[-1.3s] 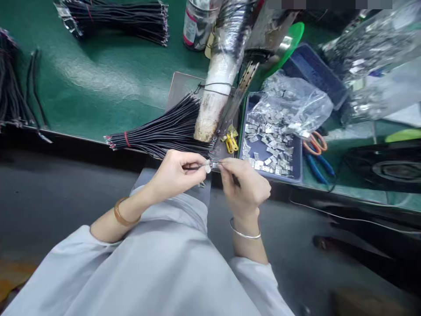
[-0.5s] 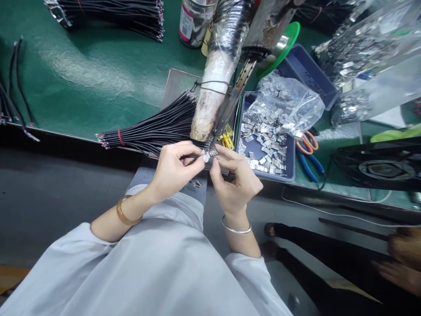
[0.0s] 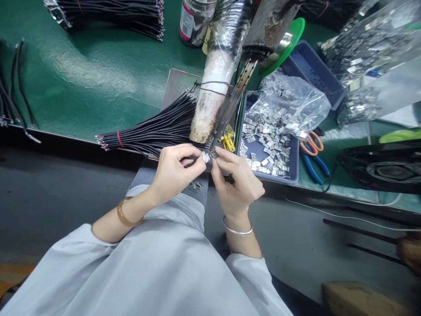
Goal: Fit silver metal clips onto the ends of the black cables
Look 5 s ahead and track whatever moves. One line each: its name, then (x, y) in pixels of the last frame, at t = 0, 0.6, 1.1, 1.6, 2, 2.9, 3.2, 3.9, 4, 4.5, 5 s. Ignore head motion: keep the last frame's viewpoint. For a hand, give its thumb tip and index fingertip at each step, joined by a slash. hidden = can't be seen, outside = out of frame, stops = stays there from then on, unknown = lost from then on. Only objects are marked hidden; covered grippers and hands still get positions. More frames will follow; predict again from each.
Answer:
black cable: (189, 158) (191, 159) (191, 162) (165, 165) hidden hidden hidden hidden hidden hidden hidden
silver metal clip: (212, 154) (211, 152) (211, 155) (192, 178) hidden hidden hidden hidden hidden hidden hidden
black cable: hidden hidden hidden hidden (194, 146) (189, 160) (189, 163) (187, 159) (187, 159) (190, 158) (191, 156)
silver metal clip: hidden hidden hidden hidden hidden (228, 160) (212, 162) (212, 157) (209, 157) (214, 157) (213, 152)
left hand: (203, 157)/(204, 167) (201, 154)/(206, 163) (201, 156)/(206, 166) (192, 182)/(192, 185) (189, 144)/(189, 151) (207, 165)/(206, 168) (207, 170)/(204, 171) (207, 164)/(207, 169) (207, 162)/(207, 169) (206, 161)/(205, 167) (206, 156)/(208, 160)
right hand: (212, 160)/(211, 166) (212, 158)/(210, 165) (210, 162)/(210, 171) (274, 170)/(281, 168) (255, 140)/(263, 146) (226, 165)/(227, 168) (216, 165)/(215, 168) (216, 167)/(216, 169) (211, 169)/(211, 173) (212, 169)/(212, 173) (214, 163)/(211, 169)

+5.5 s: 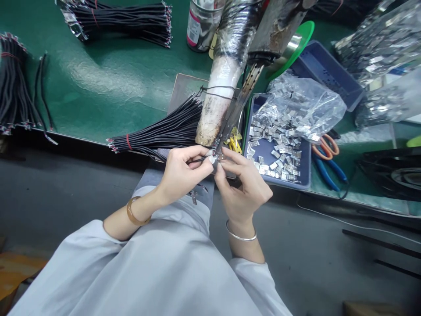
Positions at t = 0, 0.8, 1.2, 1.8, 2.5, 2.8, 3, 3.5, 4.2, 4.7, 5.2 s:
black cable: (196, 160) (192, 167) (194, 163) (195, 160) (190, 171) (187, 165) (191, 172) (193, 164) (195, 161) (196, 165) (181, 175)
silver metal clip: (219, 157) (213, 169) (217, 158) (218, 155) (213, 172) (208, 167) (210, 172) (218, 161) (217, 156) (217, 158) (200, 168)
thin silver solder wire: hidden (232, 153) hidden hidden (223, 153) (228, 154) (231, 155) (237, 155) hidden hidden hidden
left hand: (212, 161)/(214, 166) (210, 169)/(208, 174) (210, 162)/(212, 170) (208, 160)/(214, 165) (208, 172)/(207, 182) (209, 169)/(205, 180) (206, 176)/(206, 184) (211, 166)/(211, 172) (208, 156)/(212, 164) (208, 162)/(211, 170) (199, 174)/(200, 179)
right hand: (218, 164)/(215, 167) (216, 172)/(216, 175) (217, 164)/(216, 167) (217, 164)/(215, 170) (220, 165)/(220, 171) (210, 172)/(207, 172) (211, 172)/(210, 178) (241, 171)/(244, 169) (218, 161)/(217, 166) (219, 164)/(219, 170) unknown

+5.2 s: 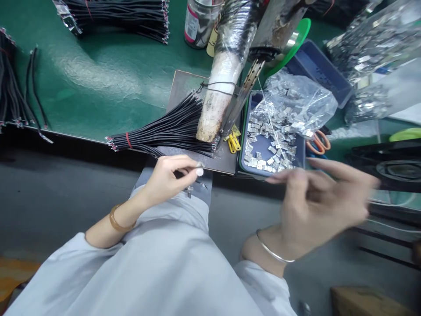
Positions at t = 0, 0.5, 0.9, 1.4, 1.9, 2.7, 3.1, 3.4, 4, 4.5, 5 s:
black cable: hidden (202, 157) (200, 166) (195, 163) (196, 167) (191, 161) (195, 164) (196, 162) (196, 157) (195, 153) (198, 156)
silver metal clip: hidden (253, 152) (260, 157) (215, 158) (215, 163) (215, 158) (214, 158) (222, 162) (218, 154) stops
left hand: (201, 170)/(202, 175) (204, 160)/(201, 164) (206, 166)/(206, 173) (213, 163)/(210, 171) (210, 168)/(211, 175) (211, 166)/(208, 171) (213, 170)/(210, 174) (214, 167)/(207, 169) (213, 158)/(212, 162) stops

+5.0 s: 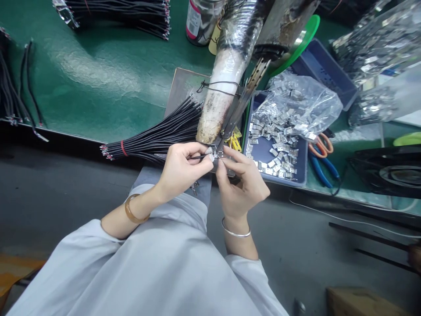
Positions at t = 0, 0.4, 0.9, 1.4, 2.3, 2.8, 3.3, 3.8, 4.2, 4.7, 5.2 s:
black cable: (197, 158) (196, 159) (196, 159) (198, 162) (196, 159) (201, 167) (194, 169) (195, 169) (193, 164) (193, 159) (195, 157)
silver metal clip: (218, 154) (218, 156) (219, 155) (214, 162) (219, 154) (221, 168) (218, 171) (210, 166) (218, 162) (218, 158) (217, 154)
left hand: (213, 158)/(213, 163) (212, 159)/(211, 162) (212, 159)/(210, 164) (211, 164)/(210, 171) (213, 161)/(215, 164) (210, 168)/(214, 172) (208, 172)/(207, 178) (204, 172)/(203, 178) (210, 166)/(209, 174) (213, 160)/(214, 169) (213, 158)/(213, 167)
right hand: (218, 160)/(218, 163) (218, 162)/(219, 168) (218, 161)/(217, 167) (218, 162)/(218, 166) (218, 160)/(218, 164) (227, 161)/(229, 167) (225, 163)/(227, 171) (213, 168)/(210, 170) (259, 175)/(267, 170) (221, 162)/(220, 165) (218, 159)/(218, 164)

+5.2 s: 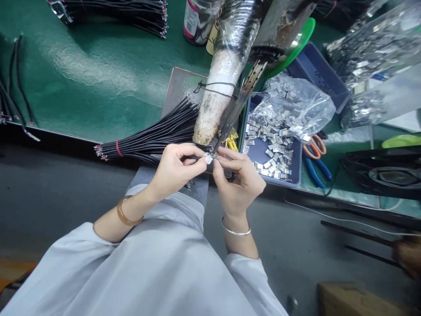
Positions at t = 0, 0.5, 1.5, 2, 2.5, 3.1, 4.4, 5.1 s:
black cable: (191, 158) (192, 156) (185, 180) hidden hidden hidden hidden hidden
silver metal clip: (214, 155) (213, 154) (201, 175) hidden hidden hidden hidden hidden
black cable: hidden hidden hidden (196, 149) (194, 165) (193, 166) (186, 160) (189, 158)
silver metal clip: hidden hidden hidden hidden (234, 163) (213, 165) (213, 166) (212, 157)
left hand: (209, 159)/(209, 168) (209, 158)/(211, 165) (205, 178)/(198, 187) (194, 148)/(194, 155) (203, 168)/(207, 172) (207, 166)/(203, 171) (212, 169)/(203, 166) (215, 163)/(208, 162)
right hand: (214, 160)/(215, 165) (212, 158)/(212, 163) (316, 179)/(336, 160) (267, 151)/(271, 154) (234, 166)/(234, 172) (216, 171)/(214, 174) (223, 173)/(219, 176) (214, 168)/(212, 172)

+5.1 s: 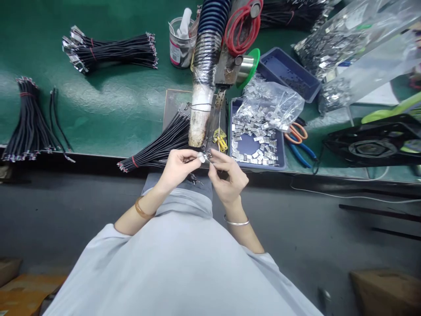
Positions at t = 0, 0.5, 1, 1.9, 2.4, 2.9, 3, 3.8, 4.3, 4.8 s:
left hand: (209, 160)/(205, 160) (208, 154)/(204, 160) (207, 156)/(205, 159) (205, 160)/(203, 162) (204, 159)/(204, 162) (205, 162)/(203, 166) (206, 163)/(204, 167) (203, 163)/(202, 172) (204, 162)/(204, 167) (201, 157)/(200, 163)
right hand: (210, 164)/(208, 167) (209, 157)/(208, 162) (208, 157)/(208, 162) (243, 161)/(245, 161) (210, 157)/(210, 163) (210, 161)/(208, 164) (209, 163)/(206, 166) (206, 165)/(206, 165) (228, 160)/(230, 159) (211, 158)/(211, 164)

